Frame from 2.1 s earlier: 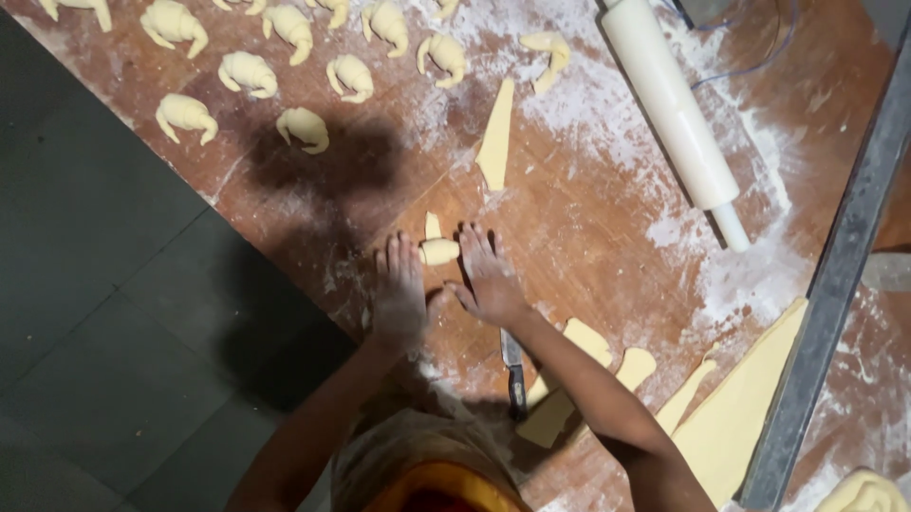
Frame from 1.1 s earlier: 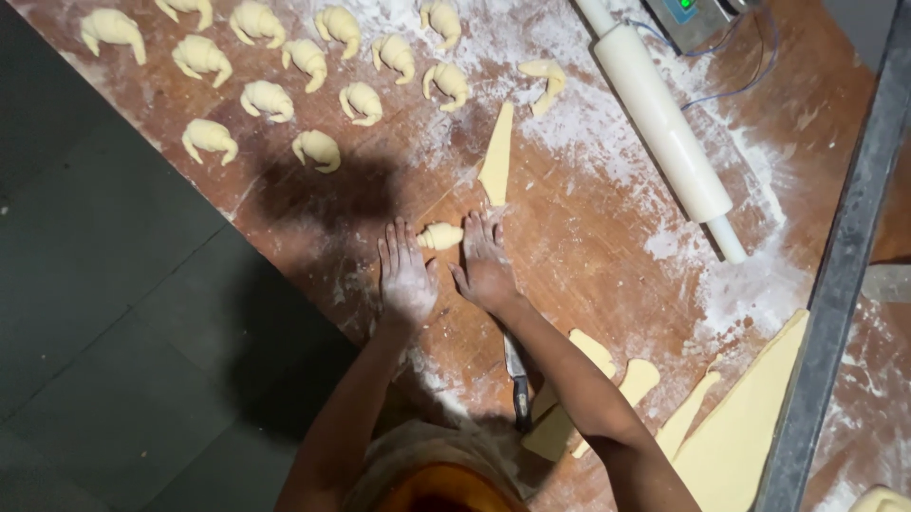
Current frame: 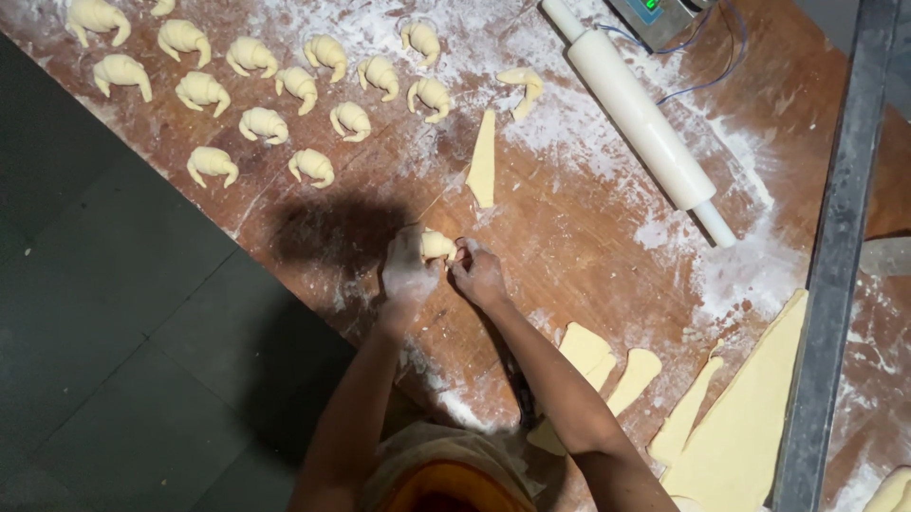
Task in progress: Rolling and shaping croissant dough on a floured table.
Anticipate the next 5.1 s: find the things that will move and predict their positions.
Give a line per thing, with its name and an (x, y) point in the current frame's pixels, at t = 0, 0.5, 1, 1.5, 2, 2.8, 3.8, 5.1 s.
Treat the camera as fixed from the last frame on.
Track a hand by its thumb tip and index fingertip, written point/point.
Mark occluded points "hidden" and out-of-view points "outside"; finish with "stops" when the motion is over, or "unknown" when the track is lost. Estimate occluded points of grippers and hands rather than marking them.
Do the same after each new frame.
rolled croissant dough: (437, 246) (437, 250) (411, 247) (266, 219) (257, 221) (251, 233) stops
larger piece of croissant dough: (579, 351) (579, 351) (579, 351) (579, 351) (579, 351) (513, 378) (494, 372) (437, 298)
black-handled knife: (521, 391) (521, 391) (521, 391) (521, 391) (521, 391) (521, 391) (521, 391) (436, 358)
left hand: (432, 254)/(411, 221) (435, 256)/(426, 229) (412, 257)/(399, 237) (259, 227)/(245, 195) (251, 231)/(224, 189) (478, 406)/(494, 385) (402, 351)/(403, 362) (431, 367)/(427, 355)
right hand: (451, 262)/(458, 243) (452, 263)/(455, 254) (412, 263)/(421, 252) (274, 235)/(285, 225) (307, 277)/(322, 260) (523, 373)/(537, 352) (560, 385)/(579, 364) (438, 383)/(448, 373)

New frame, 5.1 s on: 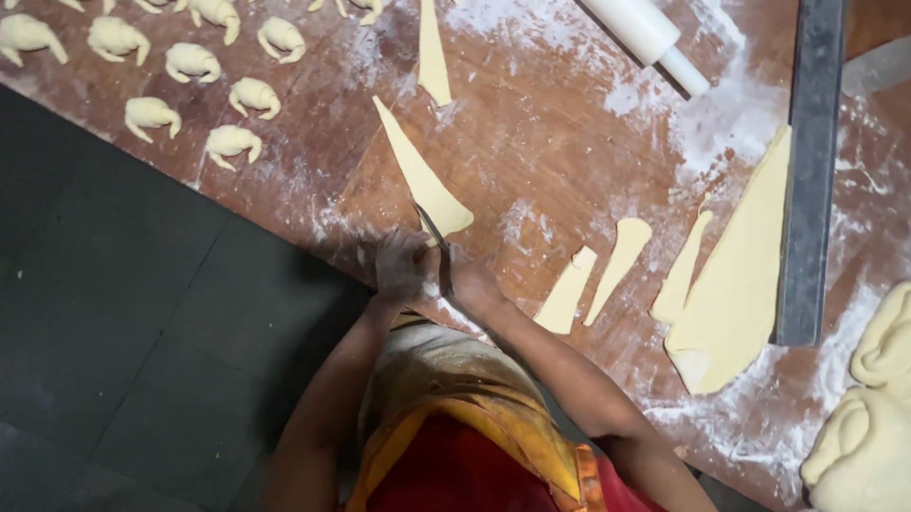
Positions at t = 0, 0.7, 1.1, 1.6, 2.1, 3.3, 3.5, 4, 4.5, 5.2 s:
black-handled knife: (438, 242) (437, 250) (490, 299) (464, 226) (514, 274) hidden hidden hidden (477, 263) (526, 190)
left hand: (433, 248)/(427, 236) (417, 239)/(413, 231) (372, 242)/(373, 244) (437, 251)/(427, 232) (425, 252)/(417, 244) (445, 244)/(446, 222) (443, 233)/(437, 212) (439, 237)/(442, 220) stops
right hand: (446, 266)/(454, 257) (446, 276)/(452, 265) (494, 331)/(506, 314) (477, 249)/(480, 234) (519, 291)/(530, 279) (462, 209)/(459, 202) (452, 220)/(447, 214) (484, 232)/(483, 208) (484, 287)/(488, 269) (463, 237)/(456, 209)

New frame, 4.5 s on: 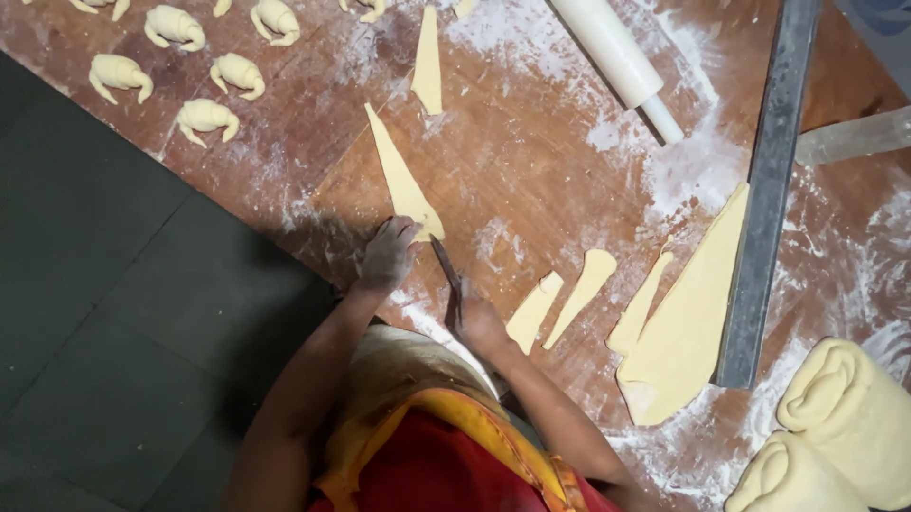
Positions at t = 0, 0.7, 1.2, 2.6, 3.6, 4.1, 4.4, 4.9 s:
larger piece of croissant dough: (406, 192) (402, 192) (409, 212) (404, 217) (404, 204) (401, 204) (402, 208) (403, 212)
black-handled knife: (450, 273) (511, 205) stops
left hand: (421, 245)/(421, 225) (422, 246)/(423, 231) (408, 275)/(415, 253) (390, 259)/(397, 238) (421, 259)/(390, 213) (416, 263)/(401, 227) (412, 275)/(400, 235) (417, 267)/(389, 220)
right hand: (455, 297)/(460, 280) (441, 245)/(438, 216) (442, 266)/(439, 237) (440, 247)/(427, 235) (412, 249)/(422, 209) (410, 263)/(413, 227) (409, 274)/(413, 237) (407, 264)/(429, 218)

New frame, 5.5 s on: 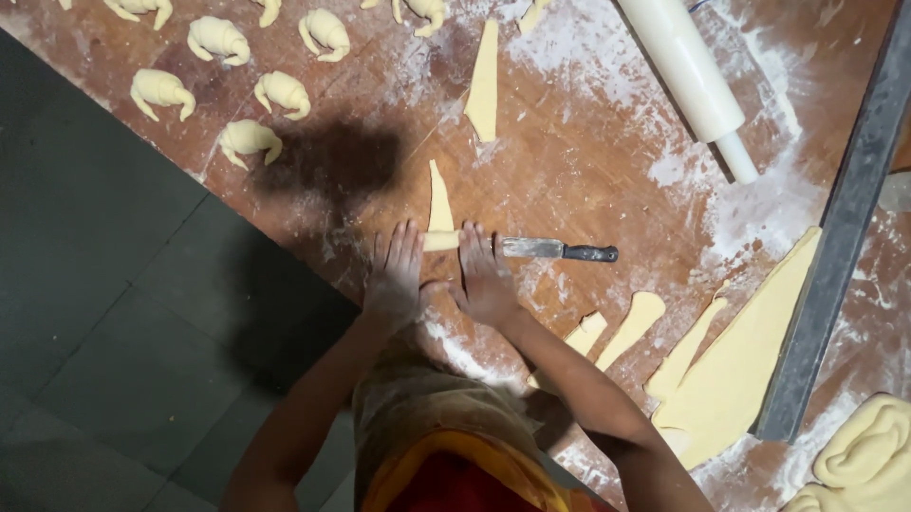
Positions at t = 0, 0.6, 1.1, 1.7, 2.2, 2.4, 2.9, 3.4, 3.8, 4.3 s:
larger piece of croissant dough: (441, 235) (448, 214) (452, 238) (446, 249) (443, 230) (439, 208) (439, 189) (438, 186) (435, 179) (461, 201)
left hand: (443, 286)/(418, 234) (453, 251)/(421, 201) (454, 252)/(452, 233) (435, 293)/(428, 258) (453, 281)/(421, 236) (451, 249)/(412, 202) (447, 226)/(415, 177) (438, 216)/(415, 180) (422, 196)/(410, 184) (459, 212)/(452, 176)
right hand: (444, 286)/(465, 234) (452, 240)/(480, 195) (433, 194)/(441, 181) (471, 269)/(484, 227) (451, 278)/(465, 229) (443, 248)/(462, 199) (440, 231)/(463, 180) (450, 220)/(464, 179) (446, 197)/(459, 172) (462, 217)/(467, 206)

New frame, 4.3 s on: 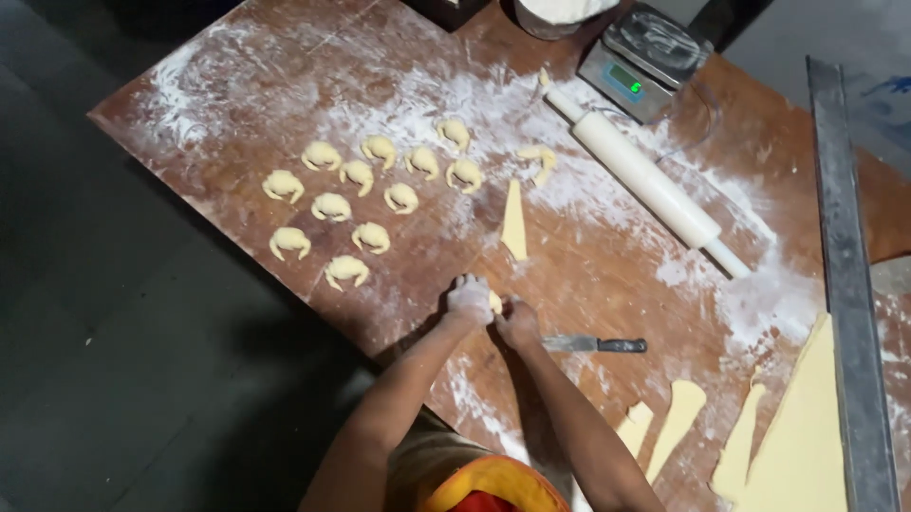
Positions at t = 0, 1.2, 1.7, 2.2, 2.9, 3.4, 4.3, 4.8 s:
larger piece of croissant dough: (491, 302) (466, 218) stops
smaller piece of croissant dough: (632, 430) (632, 430) (611, 442) outside (581, 436) (518, 369) (531, 376) (525, 371)
black-handled knife: (592, 343) (592, 343) (592, 343) (592, 343) (592, 343) (592, 343) (569, 446) (622, 412)
left hand: (491, 310)/(481, 282) (393, 242)/(389, 222) (589, 420)/(602, 389) (552, 450)/(565, 449) (495, 435)/(496, 438) (463, 319)/(464, 315) (545, 425)/(538, 415) (547, 429)/(536, 408)
right hand: (494, 313)/(497, 304) (511, 400)/(509, 402) (565, 457)/(581, 475) (663, 511)/(669, 508) (613, 423)/(618, 415) (555, 423)/(564, 416) (588, 487)/(584, 440) (644, 438)/(648, 410)

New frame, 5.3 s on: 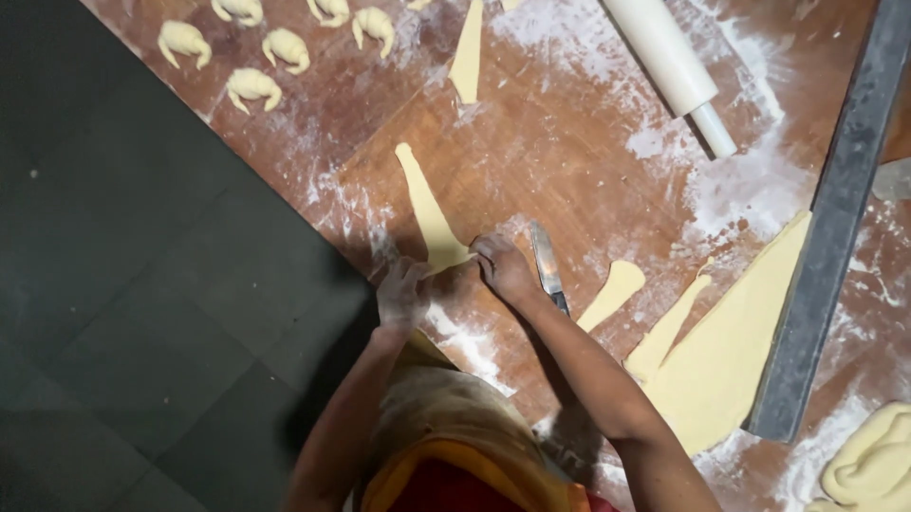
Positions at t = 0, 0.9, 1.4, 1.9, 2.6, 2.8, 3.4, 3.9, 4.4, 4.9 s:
smaller piece of croissant dough: (431, 223) (429, 219) (428, 214) (423, 214) (422, 207) (425, 212) (421, 195) (420, 180) (426, 216) (429, 216)
left hand: (432, 274)/(427, 271) (421, 265)/(423, 249) (450, 272)/(422, 235) (444, 267)/(409, 229) (440, 256)/(409, 222) (445, 271)/(407, 232) (441, 247)/(404, 206) (426, 192)/(416, 169) (443, 241)/(436, 217) (439, 258)/(406, 218)
right hand: (474, 259)/(473, 254) (464, 261)/(458, 248) (445, 264)/(458, 222) (440, 256)/(449, 210) (437, 253)/(448, 208) (444, 271)/(453, 221) (434, 243)/(448, 193) (394, 151)/(391, 131) (403, 160)/(401, 122) (435, 245)/(452, 199)

